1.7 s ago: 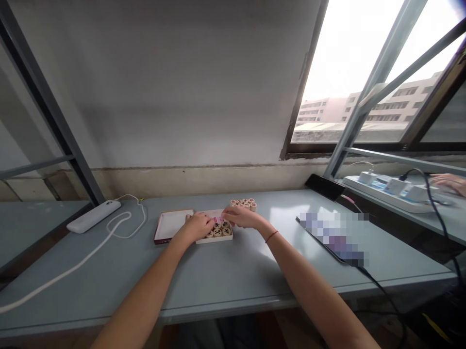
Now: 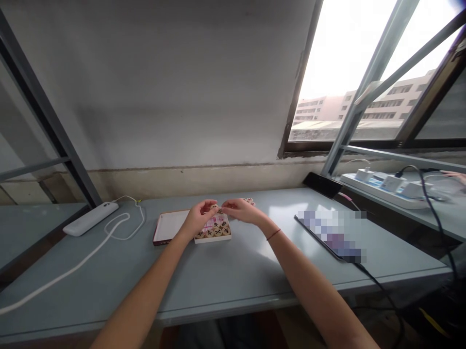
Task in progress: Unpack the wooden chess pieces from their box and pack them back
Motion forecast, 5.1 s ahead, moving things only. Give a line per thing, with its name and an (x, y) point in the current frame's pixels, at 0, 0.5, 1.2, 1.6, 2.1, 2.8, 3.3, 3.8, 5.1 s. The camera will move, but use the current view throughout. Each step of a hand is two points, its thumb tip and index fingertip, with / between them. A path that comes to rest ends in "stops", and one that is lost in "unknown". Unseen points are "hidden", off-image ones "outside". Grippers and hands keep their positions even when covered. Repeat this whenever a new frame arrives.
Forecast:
round wooden chess piece: (222, 210) (242, 213) stops
round wooden chess piece: (215, 207) (213, 208) (242, 211) stops
left hand: (217, 208)/(217, 204) (219, 213)/(216, 205) (224, 219)/(224, 210) (223, 218)/(223, 214) (222, 219)/(222, 216) (214, 218)/(213, 226) (219, 222)/(214, 230) (222, 214)/(220, 214) (227, 220)/(226, 209)
right hand: (224, 208)/(224, 213) (242, 213)/(253, 215) (242, 209)/(253, 215) (240, 211)/(250, 219) (243, 218)/(250, 220) (239, 217)/(247, 219) (223, 220)/(232, 226) (223, 217)/(224, 219) (227, 214)/(234, 219)

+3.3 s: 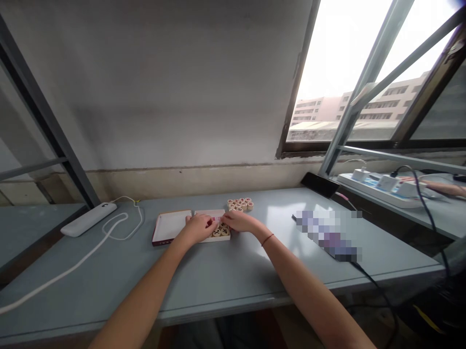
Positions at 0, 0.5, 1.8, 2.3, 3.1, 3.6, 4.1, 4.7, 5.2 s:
round wooden chess piece: (222, 222) (225, 214) hidden (245, 215) stops
round wooden chess piece: hidden (217, 212) (222, 213) (248, 209) stops
round wooden chess piece: hidden hidden hidden hidden hidden hidden (226, 222) (245, 206) (254, 212)
round wooden chess piece: hidden hidden hidden hidden hidden hidden (220, 226) (216, 207) (216, 207)
left hand: (217, 222)/(212, 229) (220, 214)/(218, 214) (225, 220)/(224, 209) (222, 220)/(221, 216) (221, 221)/(221, 219) (219, 221)/(217, 229) (225, 222)/(224, 227) (217, 208)/(216, 208) (219, 213)/(218, 204)
right hand: (221, 220)/(230, 226) (221, 217)/(222, 219) (225, 214)/(232, 218) (250, 209)/(257, 213) (248, 219)/(255, 219) (232, 217)/(227, 217) (231, 222)/(223, 226) (243, 205)/(247, 210) (255, 212)/(261, 215)

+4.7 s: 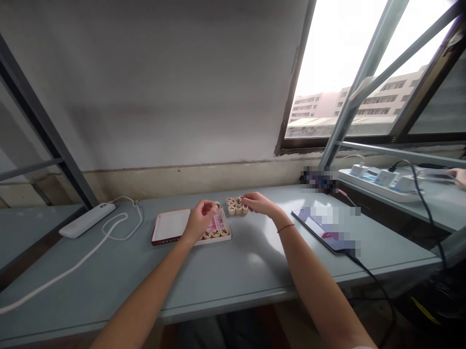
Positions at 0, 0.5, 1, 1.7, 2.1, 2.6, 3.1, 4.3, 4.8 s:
round wooden chess piece: (245, 204) (253, 210) (253, 210) (252, 211) (252, 211) (252, 211) (252, 211) (252, 211) hidden
round wooden chess piece: (216, 206) (215, 206) (226, 210) (252, 207) (252, 207) (252, 206) (252, 206) (252, 206) hidden
round wooden chess piece: hidden hidden hidden hidden hidden hidden (224, 225) (216, 210) (235, 218)
round wooden chess piece: hidden hidden hidden hidden (198, 237) (201, 237) (202, 234) (208, 207) (209, 207)
left hand: (217, 206)/(215, 206) (218, 211)/(217, 203) (226, 217)/(226, 207) (220, 216)/(219, 202) (199, 220)/(203, 225) (200, 233)/(197, 237) (204, 237)/(204, 238) (212, 208)/(212, 205) (212, 211)/(213, 203)
right hand: (243, 202)/(246, 208) (254, 209)/(261, 213) (230, 210)/(239, 216) (252, 209)/(260, 214) (252, 212)/(258, 216) (226, 218)/(221, 222) (225, 216)/(222, 221) (215, 210)/(214, 212) (236, 216)/(243, 220)

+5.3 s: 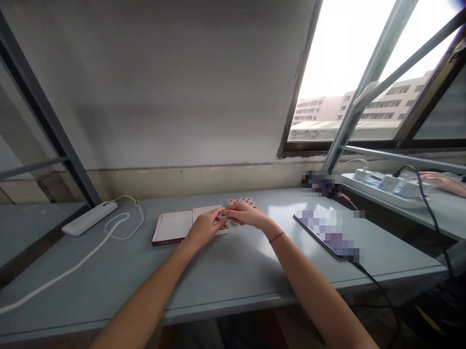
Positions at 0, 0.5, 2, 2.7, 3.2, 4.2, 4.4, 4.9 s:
round wooden chess piece: (222, 213) (236, 217) hidden hidden (236, 216) stops
round wooden chess piece: hidden hidden (223, 224) (229, 214) (243, 217) stops
round wooden chess piece: hidden hidden (209, 226) (221, 213) (217, 209) (243, 214) stops
left hand: (228, 218)/(228, 209) (222, 216)/(223, 211) (210, 223)/(208, 228) (224, 212)/(223, 212) (220, 215)/(220, 207) (223, 219)/(225, 214) (222, 218)/(223, 216) (215, 220)/(213, 230)
right hand: (225, 212)/(234, 220) (235, 215)/(247, 220) (222, 235)/(222, 224) (231, 215)/(231, 218) (245, 217)/(254, 219) (246, 215)/(252, 216) (249, 218)/(255, 217) (242, 220)/(244, 218)

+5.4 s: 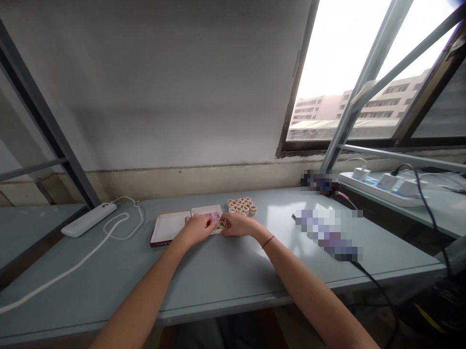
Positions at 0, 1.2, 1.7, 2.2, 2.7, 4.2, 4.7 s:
round wooden chess piece: (222, 224) (248, 217) stops
round wooden chess piece: (213, 225) (219, 213) (221, 218) (221, 219) (224, 219) (248, 215) (248, 215)
left hand: (216, 222)/(211, 230) (222, 218)/(222, 211) (224, 223)/(226, 216) (224, 224)/(225, 218) (227, 225)/(227, 218) (224, 233)/(220, 227) (223, 232)/(219, 228)
right hand: (224, 234)/(222, 225) (245, 213)/(254, 216) (252, 221)/(253, 219) (256, 223)/(251, 216) (240, 218)/(245, 218) (250, 223)/(255, 224) (222, 227)/(226, 225)

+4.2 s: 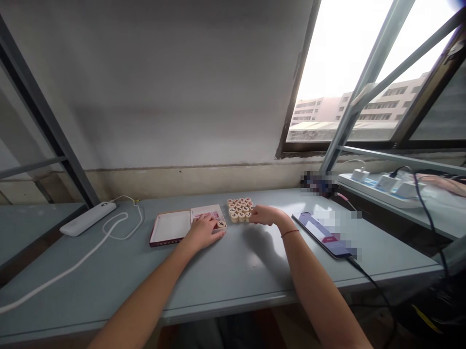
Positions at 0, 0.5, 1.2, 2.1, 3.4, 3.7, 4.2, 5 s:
folded red-lined chessboard sheet: (210, 216) (210, 216) (210, 216) (210, 216) (210, 216) (210, 216) (201, 220) (252, 237)
round wooden chess piece: (221, 225) (223, 223) (256, 218) hidden (256, 219) stops
round wooden chess piece: hidden hidden (219, 225) (225, 215) (256, 215) hidden hidden (256, 213)
left hand: (225, 233)/(220, 227) (223, 232)/(219, 228) (225, 231)/(222, 225) (227, 218)/(227, 216) (226, 233)/(226, 224) (200, 211)/(199, 209) (192, 214)/(191, 208) (195, 217)/(198, 219)
right hand: (250, 223)/(255, 224) (222, 227)/(226, 225) (257, 219)/(264, 221) (237, 213)/(243, 219) (259, 215)/(263, 216) (227, 212)/(226, 213) (211, 219)/(211, 217) (258, 231)/(260, 234)

